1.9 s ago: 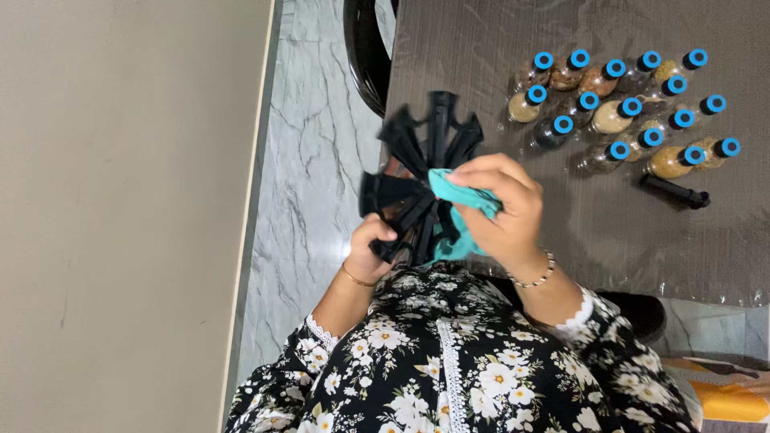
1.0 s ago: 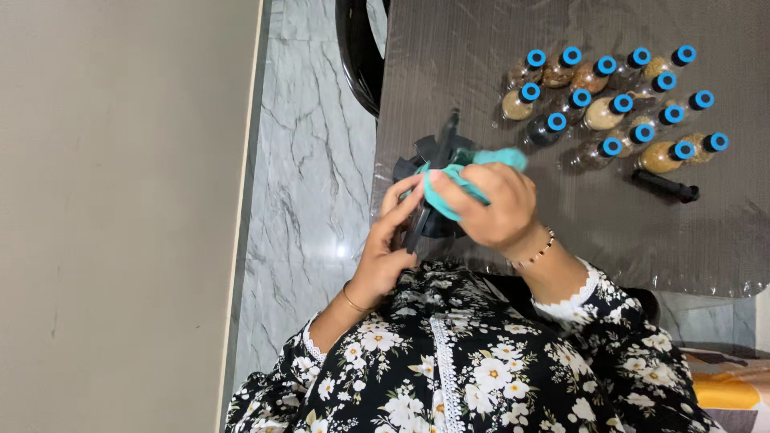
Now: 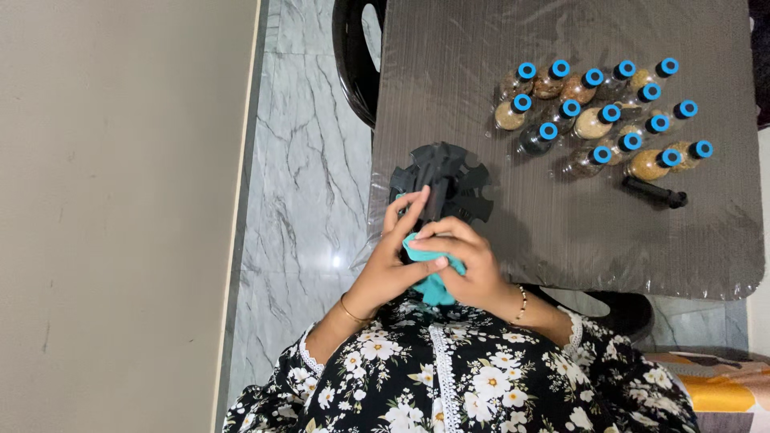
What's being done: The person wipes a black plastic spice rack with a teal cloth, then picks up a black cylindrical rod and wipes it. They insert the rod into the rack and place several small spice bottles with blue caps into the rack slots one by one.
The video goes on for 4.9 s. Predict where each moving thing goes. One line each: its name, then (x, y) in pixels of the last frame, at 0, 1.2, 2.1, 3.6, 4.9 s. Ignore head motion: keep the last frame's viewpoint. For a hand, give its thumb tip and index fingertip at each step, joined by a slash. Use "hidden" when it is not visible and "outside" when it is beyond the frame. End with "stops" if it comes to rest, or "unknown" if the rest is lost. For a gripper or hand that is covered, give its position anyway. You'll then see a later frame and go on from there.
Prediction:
black spoked spice rack disc: (431, 210) (436, 230) (431, 231) (417, 244) (390, 202)
teal cloth: (431, 265) (460, 197) (473, 219) (493, 219) (465, 199)
left hand: (444, 264)/(427, 194) (403, 289)/(426, 231) (383, 297)/(415, 243) (331, 273)/(364, 224) (311, 261)/(323, 189)
right hand: (435, 257)/(415, 244) (470, 208)/(458, 197) (499, 187)/(492, 171) (480, 212)/(510, 206) (450, 218)/(474, 197)

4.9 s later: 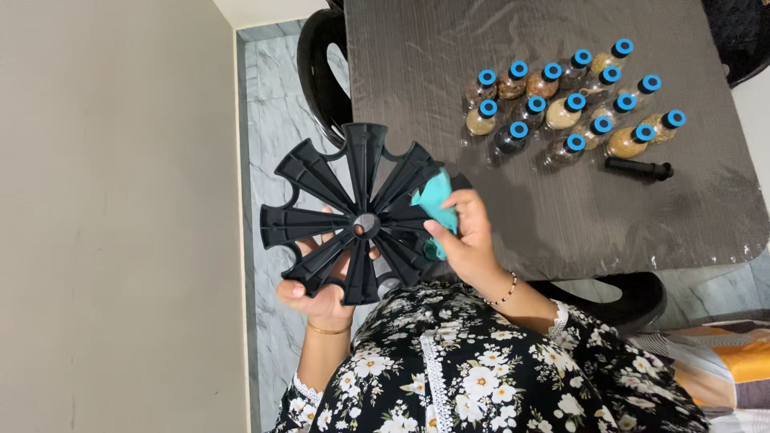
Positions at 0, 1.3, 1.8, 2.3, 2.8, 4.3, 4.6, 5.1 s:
black spoked spice rack disc: (365, 223) (351, 219) (339, 202) (348, 196) (351, 192) (352, 206) (370, 203) (374, 212)
teal cloth: (437, 207) (433, 245) (424, 251) (418, 249) (413, 238) (408, 252) (410, 238) (402, 256)
left hand: (299, 290)/(300, 221) (311, 307)/(290, 236) (320, 297)/(291, 231) (341, 293)/(346, 252) (350, 240)/(321, 201) (293, 235)/(309, 192) (335, 236)/(352, 201) (355, 241)/(347, 203)
right hand: (426, 228)/(445, 203) (418, 237)/(407, 217) (421, 232)/(405, 223) (386, 271)/(378, 241) (383, 271)/(375, 251) (411, 277)/(392, 273) (381, 258)/(374, 248) (399, 270)/(388, 263)

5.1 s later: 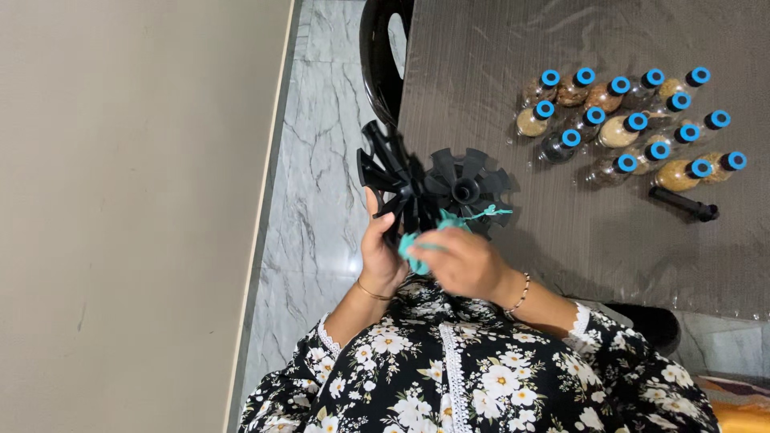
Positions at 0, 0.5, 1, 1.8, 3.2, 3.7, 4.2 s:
black spoked spice rack disc: (405, 189) (432, 190) (430, 186) (423, 184) (381, 167) (399, 177) (401, 179)
teal cloth: (431, 238) (431, 234) (443, 225) (427, 244) (429, 239) (432, 230) (432, 231)
left hand: (382, 214)/(378, 173) (394, 223)/(406, 190) (375, 221)/(398, 174) (374, 227)/(386, 167) (348, 249)/(329, 171) (347, 253)/(341, 176) (348, 259)/(342, 182)
right hand: (424, 252)/(416, 243) (431, 220)/(423, 209) (440, 216)/(438, 208) (426, 265)/(417, 258) (408, 256)/(413, 239) (436, 231)/(430, 210) (433, 227)/(443, 220)

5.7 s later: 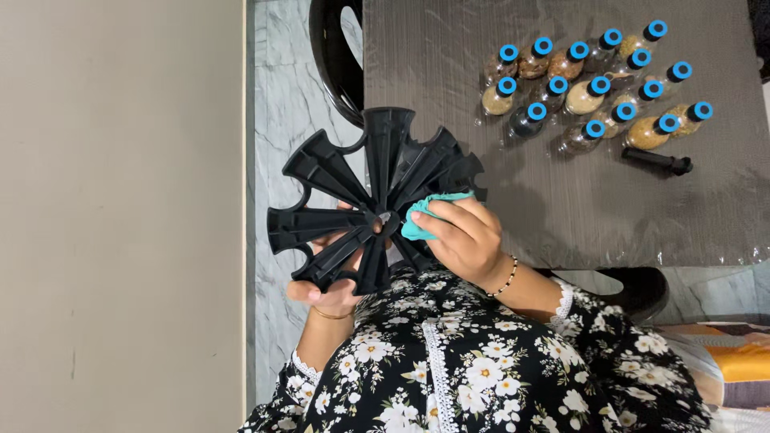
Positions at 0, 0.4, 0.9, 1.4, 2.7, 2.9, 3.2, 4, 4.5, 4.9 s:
black spoked spice rack disc: (380, 216) (356, 220) (391, 240) (391, 232) (406, 239) (400, 232) (410, 241) (404, 232) (408, 236) (410, 248)
teal cloth: (428, 214) (466, 212) (444, 209) (458, 199) (461, 191) (451, 205) (460, 191) (445, 193) (442, 202) (431, 196)
left hand: (314, 293)/(322, 216) (295, 292)/(296, 225) (321, 297)/(347, 225) (318, 293)/(337, 226) (346, 307)/(381, 227) (357, 313)/(385, 224) (369, 317)/(397, 231) (383, 310)/(401, 224) (385, 307)/(401, 223) (388, 308)/(394, 224)
right hand: (424, 226)/(418, 215) (495, 198)/(490, 189) (427, 244)/(411, 237) (429, 250)/(415, 238) (461, 193)/(460, 179) (423, 226)/(424, 212) (466, 174)/(488, 159) (420, 218)/(428, 211) (419, 222)/(433, 211) (426, 236)/(436, 216)

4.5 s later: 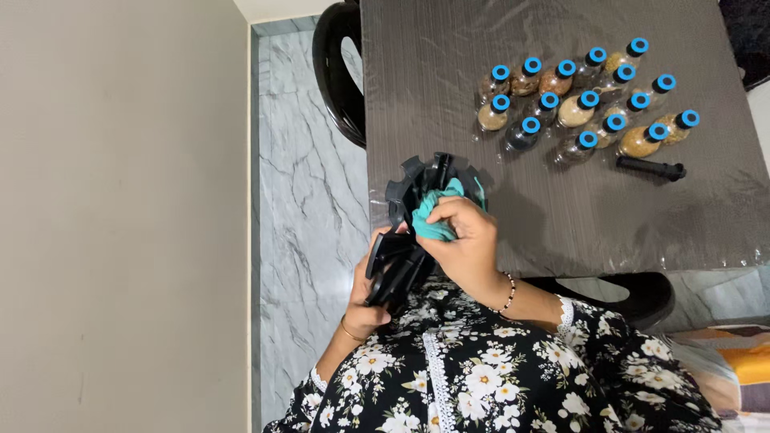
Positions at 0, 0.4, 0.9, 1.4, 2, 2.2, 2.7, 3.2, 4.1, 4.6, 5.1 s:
black spoked spice rack disc: (405, 244) (409, 256) (419, 263) (427, 271) (416, 264) (399, 258) (403, 253) (365, 240) (389, 275) (379, 291) (381, 278)
teal cloth: (438, 209) (425, 204) (462, 226) (466, 229) (475, 214) (484, 212) (460, 249) (566, 185) (381, 224) (359, 211) (368, 246)
left hand: (385, 314)/(399, 231) (390, 316)/(392, 233) (380, 329)/(423, 256) (392, 335)/(429, 262) (353, 314)/(393, 247) (329, 307)/(361, 241) (344, 249)/(346, 241) (318, 211)/(335, 202) (365, 209)/(382, 195) (368, 232)/(384, 203) (366, 232)/(392, 196)
right hand: (416, 230)/(429, 219) (422, 243)/(429, 223) (470, 217)/(471, 211) (517, 164)/(487, 192) (518, 154)/(488, 185) (527, 153)/(490, 173) (478, 218)/(472, 225) (662, 155)/(615, 149) (394, 219)/(361, 193) (381, 224)/(362, 196) (374, 275)/(366, 238)

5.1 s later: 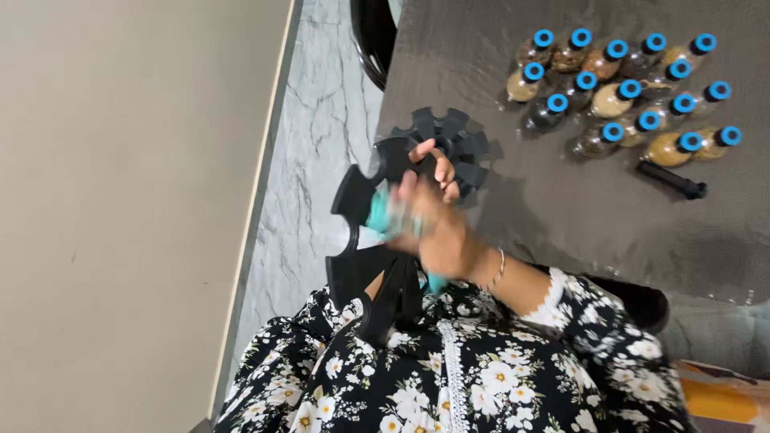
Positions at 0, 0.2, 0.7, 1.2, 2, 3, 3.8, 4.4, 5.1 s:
black spoked spice rack disc: (395, 250) (408, 226) (450, 206) (438, 189) (443, 208) (451, 234) (455, 231) (454, 228) (445, 234)
teal cloth: (395, 216) (442, 174) (502, 160) (437, 171) (510, 178) (464, 194) (510, 158) (502, 172) (503, 189)
left hand: (389, 199)/(424, 167) (389, 201)/(429, 166) (411, 238)/(436, 193) (391, 216)/(428, 176) (429, 252)/(434, 194) (453, 259)/(465, 236) (427, 267)/(448, 229) (411, 272)/(448, 207) (404, 271)/(440, 208)
right hand: (395, 248)/(395, 208) (434, 177)/(438, 144) (499, 165)/(511, 149) (452, 181)/(452, 167) (544, 156)/(553, 151) (470, 157)/(477, 174) (562, 123)/(522, 141) (503, 168)/(502, 175) (534, 156)/(500, 165)

